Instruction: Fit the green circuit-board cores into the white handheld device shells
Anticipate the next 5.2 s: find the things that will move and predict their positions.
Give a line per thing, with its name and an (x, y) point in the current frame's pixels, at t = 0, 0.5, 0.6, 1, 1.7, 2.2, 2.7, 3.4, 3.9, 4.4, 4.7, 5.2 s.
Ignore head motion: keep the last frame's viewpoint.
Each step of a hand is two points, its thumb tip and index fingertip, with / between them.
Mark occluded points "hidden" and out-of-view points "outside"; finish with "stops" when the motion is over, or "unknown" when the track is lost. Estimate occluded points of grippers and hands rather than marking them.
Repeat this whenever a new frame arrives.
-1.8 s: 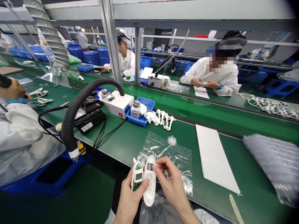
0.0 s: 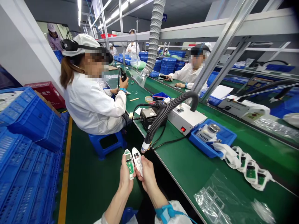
white device shell with green circuit board: (129, 164) (138, 162) (140, 161) (143, 191) (150, 197) (156, 201) (172, 208) (181, 214) outside outside outside outside
white front cover with buttons and screen window: (138, 162) (145, 165) (152, 168) (165, 209) (175, 220) outside (183, 219) (188, 223) outside outside outside outside
left hand: (127, 154)/(135, 161) (137, 151)/(144, 158) (139, 151)/(145, 158) (141, 176)/(150, 185) (150, 181)/(156, 184) (156, 186)/(161, 188) (181, 206)/(175, 191) (191, 214)/(185, 199) outside outside outside outside
right hand: (141, 154)/(136, 161) (150, 155)/(143, 160) (157, 161)/(148, 166) (173, 204)/(159, 205) (181, 220)/(166, 210) outside/(172, 212) outside/(178, 206) outside/(179, 209) outside outside outside outside

